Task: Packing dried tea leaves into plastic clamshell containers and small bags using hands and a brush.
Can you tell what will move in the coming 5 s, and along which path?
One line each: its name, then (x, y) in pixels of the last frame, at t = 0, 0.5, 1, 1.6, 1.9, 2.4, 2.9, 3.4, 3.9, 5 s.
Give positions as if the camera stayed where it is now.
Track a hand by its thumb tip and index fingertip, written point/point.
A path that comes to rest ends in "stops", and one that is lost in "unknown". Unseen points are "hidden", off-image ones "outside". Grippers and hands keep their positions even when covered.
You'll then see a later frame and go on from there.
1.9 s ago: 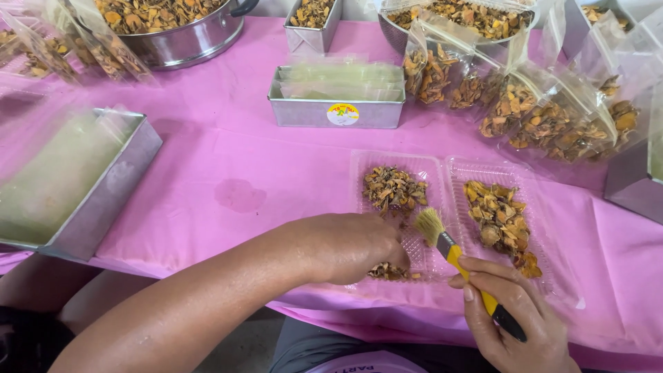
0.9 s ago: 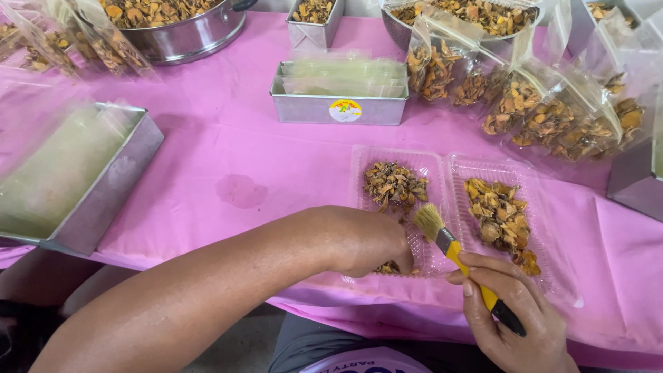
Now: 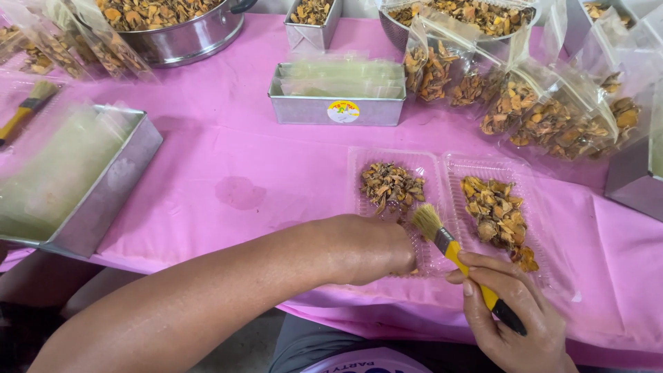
yellow-handled brush: (467, 269) (509, 277) (484, 309) (515, 293) (512, 304) (545, 293) (535, 296) (522, 293) (504, 289) (477, 279)
pinch of dried tea pieces: hidden (392, 256) (404, 240) (404, 241) (405, 236) (394, 178) (397, 172) hidden hidden hidden
left hand: (365, 266)/(375, 269) (364, 251)/(369, 254) (407, 246)/(415, 231) (403, 247)/(414, 232) (402, 238)/(411, 227) (396, 186)/(404, 178) (396, 188)/(387, 170) (388, 204)/(374, 215) (367, 234)/(379, 242) (349, 263)/(350, 286)
right hand: (468, 284)/(469, 274) (522, 292)/(518, 283) (510, 332)/(502, 313) (542, 319)/(530, 303) (547, 328)/(534, 310) (578, 312)/(570, 301) (558, 310)/(551, 301) (542, 306)/(532, 300) (520, 300)/(510, 297) (478, 291)/(476, 284)

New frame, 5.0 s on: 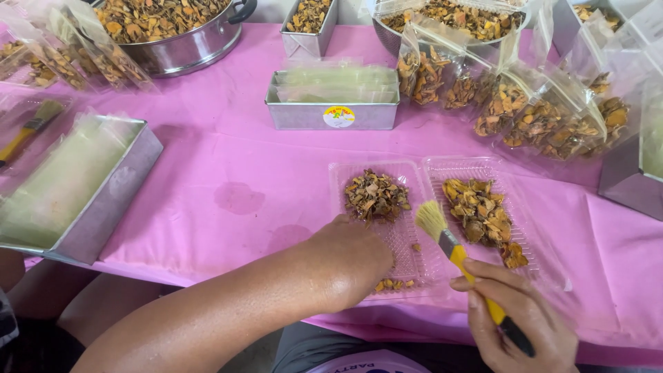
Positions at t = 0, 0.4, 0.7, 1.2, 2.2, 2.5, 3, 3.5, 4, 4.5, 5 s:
yellow-handled brush: (471, 277) (431, 267) (430, 266) (430, 264) (430, 261) (431, 260) (430, 261) (431, 260) (429, 260) (431, 261) (498, 283)
left hand: (346, 264)/(348, 287) (347, 257)/(353, 275) (358, 255)/(363, 269) (381, 252)/(391, 263) (371, 253)/(410, 263) (385, 256)/(411, 269) (334, 248)/(371, 269) (352, 252)/(396, 273) (344, 261)/(370, 276) (363, 260)/(369, 264) (383, 239)/(398, 227)
right hand: (473, 289)/(470, 282) (428, 301)/(424, 284) (425, 299)/(421, 280) (422, 296)/(421, 277) (423, 291)/(420, 273) (423, 290)/(420, 274) (423, 292)/(422, 274) (423, 292)/(423, 273) (422, 291)/(422, 273) (423, 292)/(425, 272) (513, 307)/(515, 293)

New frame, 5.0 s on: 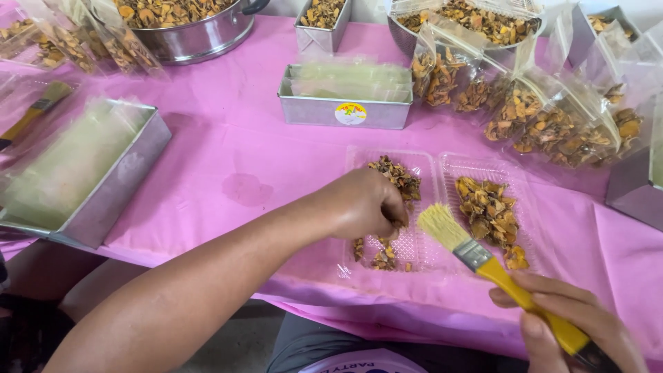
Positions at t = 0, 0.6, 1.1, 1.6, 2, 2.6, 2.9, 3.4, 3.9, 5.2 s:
yellow-handled brush: (510, 286) (480, 296) (510, 286) (519, 288) (517, 288) (498, 284) (492, 283) (483, 281) (469, 267) (472, 264)
pinch of dried tea pieces: (393, 230) (402, 222) (390, 197) (393, 158) hidden hidden hidden hidden hidden hidden
left hand: (393, 238)/(408, 227) (402, 233)/(410, 218) (396, 204)/(400, 191) (368, 153)/(407, 155) (393, 156)/(405, 161) (371, 256)/(376, 244) (339, 241)/(348, 261) (354, 242)/(369, 258) (359, 254)/(361, 278) (360, 260)/(376, 276)
right hand: (524, 310)/(527, 296) (499, 313)/(497, 302) (521, 298)/(517, 293) (529, 297)/(525, 293) (528, 296)/(521, 293) (502, 294)/(501, 290) (496, 293)/(497, 289) (478, 292)/(483, 288) (450, 294)/(450, 283) (452, 292)/(454, 281)

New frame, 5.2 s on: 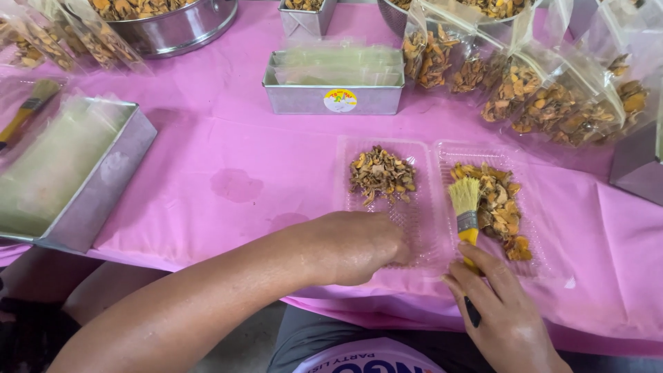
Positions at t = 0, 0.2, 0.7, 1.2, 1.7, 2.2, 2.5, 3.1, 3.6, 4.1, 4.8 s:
yellow-handled brush: (470, 252) (470, 252) (470, 251) (471, 250) (468, 248) (470, 247) (472, 248) (490, 254) (497, 258) (464, 288) (484, 285)
pinch of dried tea pieces: hidden hidden hidden hidden hidden hidden hidden hidden hidden (386, 234) (383, 189)
left hand: (355, 252)/(371, 268) (355, 252)/(374, 272) (330, 243)/(354, 261) (328, 239)/(351, 255) (344, 245)/(367, 264) (342, 244)/(364, 244) (345, 237)/(363, 243) (344, 238)/(360, 243) (364, 234)/(384, 243) (393, 230)/(405, 216) (390, 182)/(398, 173)
right hand: (450, 280)/(452, 270) (449, 280)/(451, 271) (449, 280)/(451, 269) (451, 279)/(450, 268) (447, 279)/(449, 266) (449, 276)/(451, 265) (450, 281)/(454, 267) (470, 280)/(475, 268) (485, 279)/(484, 270) (476, 333)/(465, 311) (492, 318)/(479, 307)

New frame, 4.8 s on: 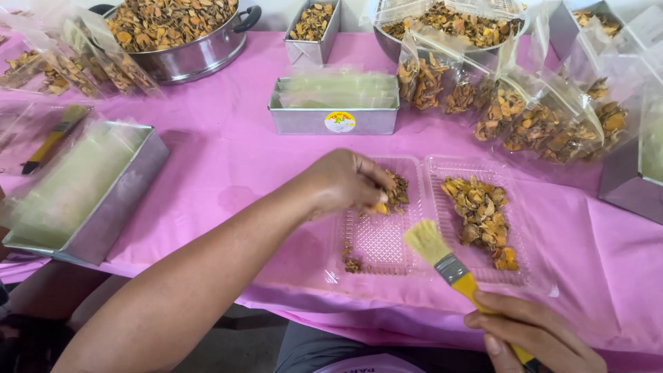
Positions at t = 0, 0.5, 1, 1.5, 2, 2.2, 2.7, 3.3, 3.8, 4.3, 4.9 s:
yellow-handled brush: (476, 297) (482, 294) (481, 297) (471, 290) (486, 288) (498, 291) (486, 295) (577, 284) (545, 251) (541, 284) (519, 188)
clear clamshell container with dried tea: (429, 218) (429, 218) (429, 218) (429, 218) (429, 218) (429, 218) (429, 218) (428, 221) (427, 230) (427, 255) (393, 240)
pinch of dried tea pieces: (380, 206) (391, 173) hidden hidden hidden hidden hidden hidden hidden hidden hidden
left hand: (386, 200)/(394, 190) (364, 166)/(393, 173) (358, 212)/(357, 228) (348, 251)/(354, 269) (353, 235)/(357, 259) (382, 235)/(389, 237) (390, 171)/(396, 171) (348, 167)/(360, 162) (324, 186)/(326, 183) (305, 281)/(295, 288) outside
right hand: (484, 330)/(471, 319) (489, 319)/(476, 312) (484, 323)/(472, 317) (481, 336)/(467, 308) (492, 315)/(478, 309) (500, 329)/(491, 318) (492, 325)/(476, 317) (558, 309)/(554, 294) (532, 283)/(515, 267) (513, 297)/(517, 285) (504, 225)/(499, 203)

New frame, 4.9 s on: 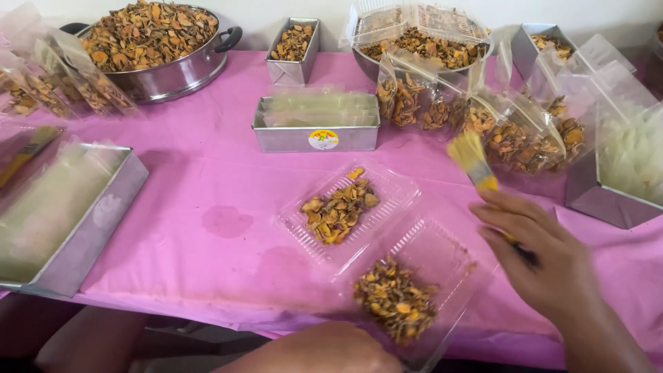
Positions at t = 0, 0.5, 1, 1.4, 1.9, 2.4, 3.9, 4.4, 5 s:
yellow-handled brush: (492, 199) (480, 225) (477, 220) (481, 218) (450, 234) stops
clear clamshell container with dried tea: (379, 252) (394, 218) (387, 223) stops
left hand: outside (452, 353)/(458, 343) (366, 288)/(404, 269) (365, 289)/(399, 278) (385, 311)/(405, 273) (431, 194)/(433, 156) (384, 141)/(419, 109) (385, 144)/(416, 121) (423, 182)/(436, 97)
right hand: (481, 233)/(476, 213) (474, 259)/(463, 242) (485, 252)/(465, 232) (495, 248)/(487, 220) (644, 169)/(653, 166) outside (446, 148)/(449, 145) (436, 164)/(426, 144) (464, 136)/(433, 124)

